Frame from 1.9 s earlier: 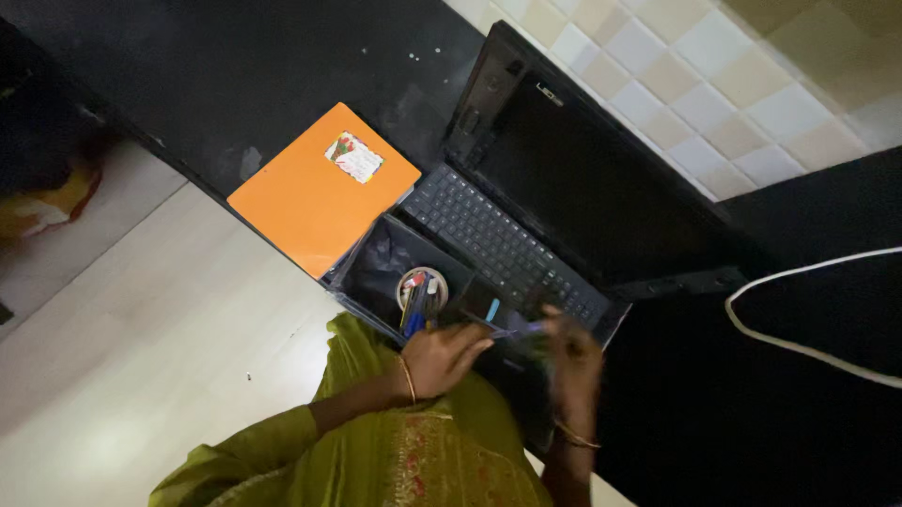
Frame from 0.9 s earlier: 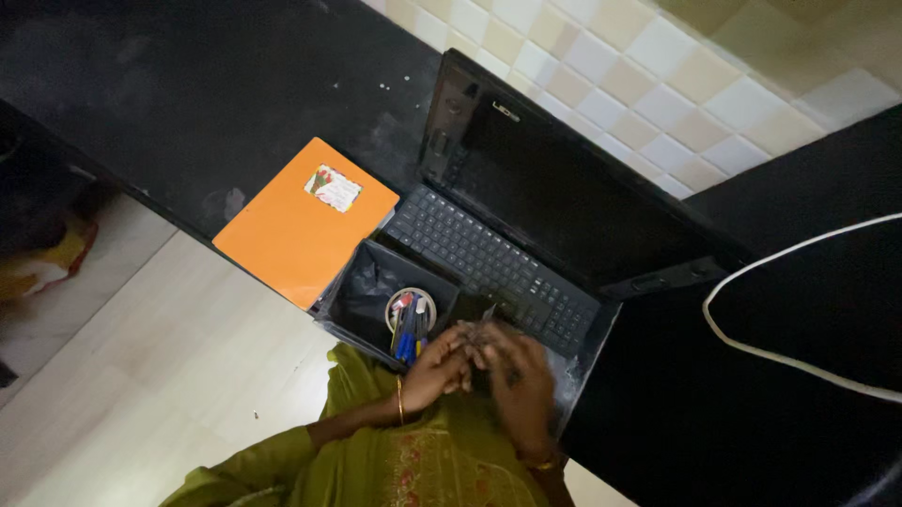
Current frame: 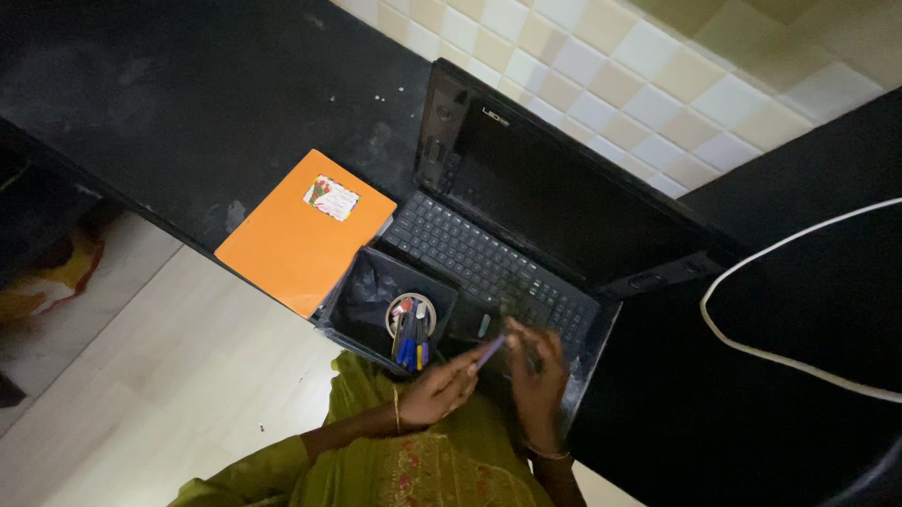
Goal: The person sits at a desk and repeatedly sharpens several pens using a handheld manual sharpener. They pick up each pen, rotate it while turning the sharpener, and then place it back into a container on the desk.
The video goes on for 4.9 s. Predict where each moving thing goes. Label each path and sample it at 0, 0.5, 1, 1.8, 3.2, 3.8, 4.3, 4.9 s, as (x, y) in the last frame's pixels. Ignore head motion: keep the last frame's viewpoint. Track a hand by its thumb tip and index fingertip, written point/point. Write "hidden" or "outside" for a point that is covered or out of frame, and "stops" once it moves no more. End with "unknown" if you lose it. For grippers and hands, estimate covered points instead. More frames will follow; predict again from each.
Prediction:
olive patterned cloth: (519, 338) (492, 326) (476, 339) (497, 369) (480, 362) (494, 376) (514, 356) hidden
translucent purple pen: (489, 352) (476, 358) (463, 357) (482, 352) (478, 355) (494, 352) (487, 341) hidden
left hand: (474, 372)/(494, 343) (474, 380)/(486, 347) (462, 359)/(481, 349) (467, 388)/(488, 354) (475, 340)/(491, 335) (493, 361)/(504, 342) (468, 345)/(479, 331) (462, 343)/(474, 329)
right hand: (509, 340)/(509, 324) (493, 352)/(493, 337) (478, 361)/(479, 347) (493, 361)/(499, 338) (472, 374)/(477, 359) (493, 358)/(495, 343) (504, 358)/(511, 340) (479, 356)/(478, 343)

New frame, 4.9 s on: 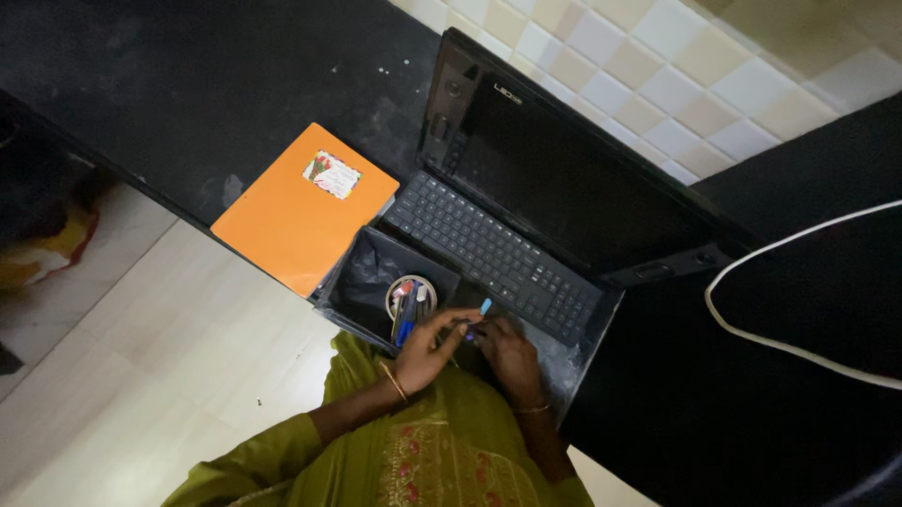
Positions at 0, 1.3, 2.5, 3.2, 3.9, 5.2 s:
olive patterned cloth: hidden hidden (508, 361) (520, 363) (519, 371) (488, 352)
purple pen cap: (469, 337) hidden (481, 347) (482, 348) (484, 356) (474, 346)
left hand: (465, 327)/(477, 314) (433, 322)/(446, 298) (473, 353)/(479, 341) (471, 352)/(479, 337) (461, 361)/(481, 348) (477, 357)/(490, 337)
right hand: (481, 340)/(480, 327) (438, 350)/(431, 338) (499, 353)/(498, 337) (511, 356)/(511, 345) (497, 364)/(498, 351) (488, 347)/(484, 333)

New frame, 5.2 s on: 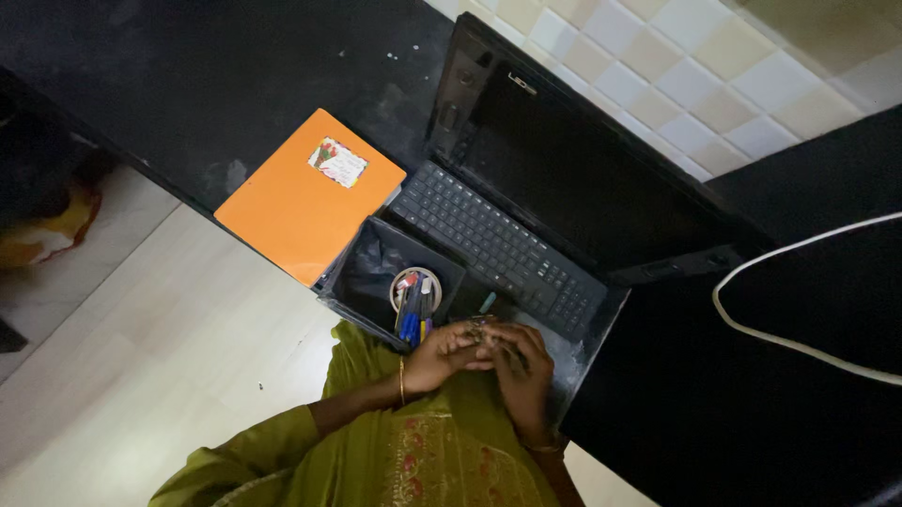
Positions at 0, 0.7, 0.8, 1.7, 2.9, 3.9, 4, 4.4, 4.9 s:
olive patterned cloth: (493, 345) (497, 331) (498, 332) (481, 342) (496, 359) (493, 356) (496, 351) (497, 338) (496, 306)
purple pen cap: (479, 338) (487, 341) (485, 339) (462, 330) hidden hidden (480, 338) (487, 328) (472, 331)
left hand: (481, 350)/(495, 329) (480, 348)/(497, 329) (480, 342)/(496, 325) (452, 313)/(485, 310) (470, 332)/(479, 294) (478, 337)/(486, 299) (475, 322)/(480, 291) (455, 307)/(466, 288) (437, 300)/(452, 284)
right hand: (493, 340)/(490, 326) (498, 330)/(495, 317) (495, 329)/(491, 314) (482, 343)/(480, 328) (482, 346)/(480, 328) (477, 346)/(480, 330) (480, 347)/(483, 332) (481, 338)/(489, 325) (497, 311)/(487, 289)

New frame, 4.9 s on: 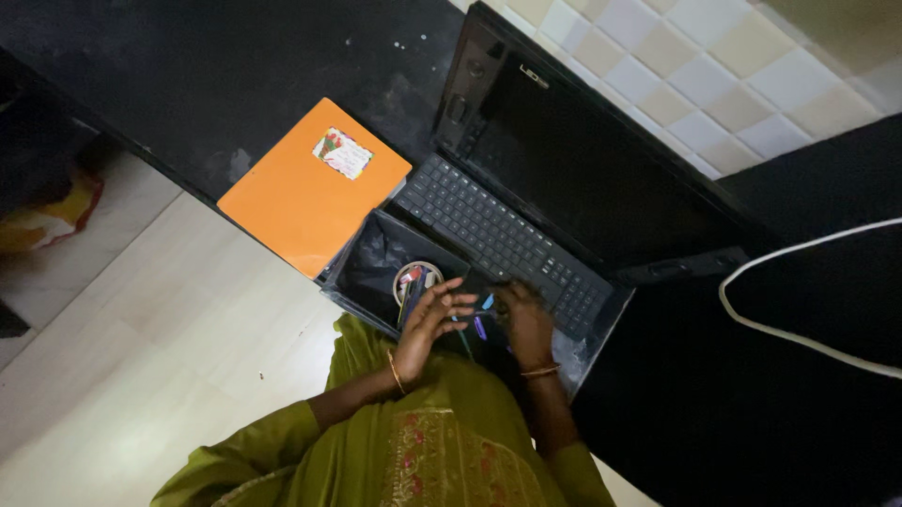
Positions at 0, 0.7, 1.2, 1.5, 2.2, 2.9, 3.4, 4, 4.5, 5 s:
olive patterned cloth: (503, 304) (523, 350) (525, 339) (501, 354) (518, 368) (503, 349) (497, 354) (483, 342) (486, 328) (472, 316)
light blue pen cap: (488, 301) (507, 339) (488, 335) (486, 328) (491, 331) (485, 344) (483, 322) (474, 315) (461, 315) hidden
left hand: (445, 296)/(460, 281) (493, 350)/(503, 318) (484, 345)/(497, 319) (482, 346)/(493, 309) (488, 359)/(503, 320) (479, 350)/(500, 312) (476, 337)/(495, 313) (463, 335)/(473, 325) (460, 325)/(474, 311) (455, 325)/(467, 319)
right hand: (504, 309)/(495, 287) (503, 342)/(507, 331) (518, 350)/(527, 329) (498, 357)/(492, 341) (503, 357)/(500, 343) (502, 357)/(498, 333) (494, 354)/(492, 333) (482, 339)/(476, 315) (478, 328)/(474, 303) (470, 334)/(465, 313)

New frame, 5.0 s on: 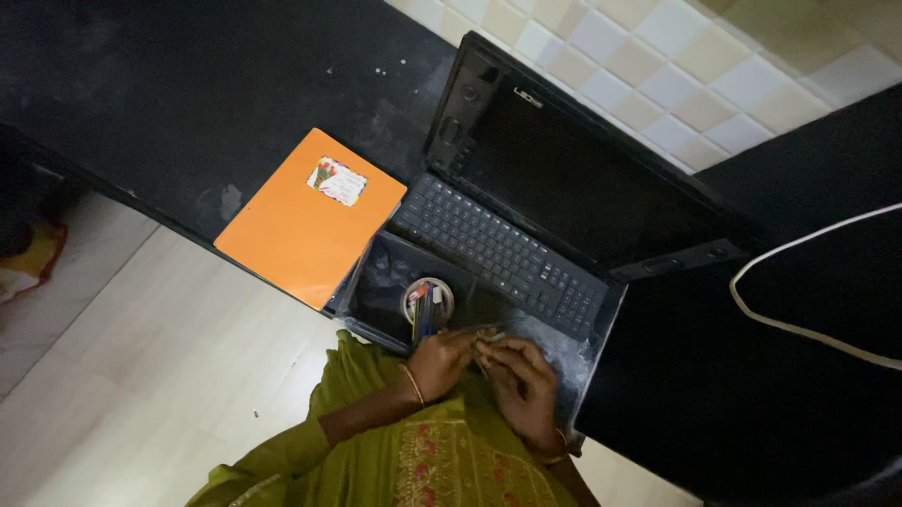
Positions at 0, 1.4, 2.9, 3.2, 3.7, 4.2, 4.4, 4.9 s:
olive patterned cloth: (493, 342) (544, 343) (517, 370) (520, 365) (514, 364) (507, 370) (508, 352) (508, 358)
purple pen cap: hidden (498, 340) (492, 335) (491, 350) (497, 329) (488, 332) (482, 355) (484, 348)
left hand: (472, 349)/(484, 343) (475, 348)/(482, 330) (483, 338)/(499, 333) (483, 343)/(500, 345) (484, 342)/(503, 332) (473, 341)/(489, 320) (478, 342)/(499, 332) (488, 345)/(501, 318)
right hand: (492, 360)/(487, 341) (539, 343)/(540, 329) (506, 359)/(502, 341) (506, 358)/(506, 339) (499, 354)/(500, 339) (497, 358)/(494, 341) (499, 350)/(497, 334) (491, 354)/(497, 343)

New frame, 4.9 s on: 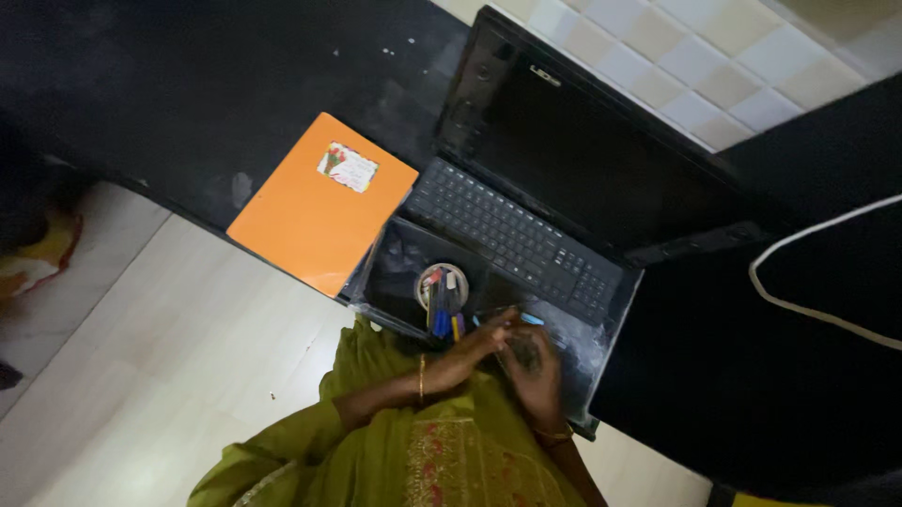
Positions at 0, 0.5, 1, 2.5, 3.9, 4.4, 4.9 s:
olive patterned cloth: (521, 349) (530, 340) (534, 344) (528, 324) (538, 344) (601, 331) (543, 352)
translucent purple pen: hidden hidden hidden (450, 317) (495, 329) (486, 311) (481, 317)
purple pen cap: hidden hidden hidden (451, 331) (519, 327) (582, 306) (514, 328)
left hand: (500, 336)/(514, 309) (487, 342)/(499, 321) (431, 293)/(433, 280) (445, 324)/(453, 318) (506, 340)/(516, 326) (489, 321)/(503, 304) (476, 335)/(498, 341)
right hand: (504, 345)/(510, 334) (522, 337)/(529, 332) (527, 338)/(533, 327) (521, 330)/(528, 311) (523, 330)/(521, 320) (585, 313)/(587, 305) (524, 341)/(533, 334)

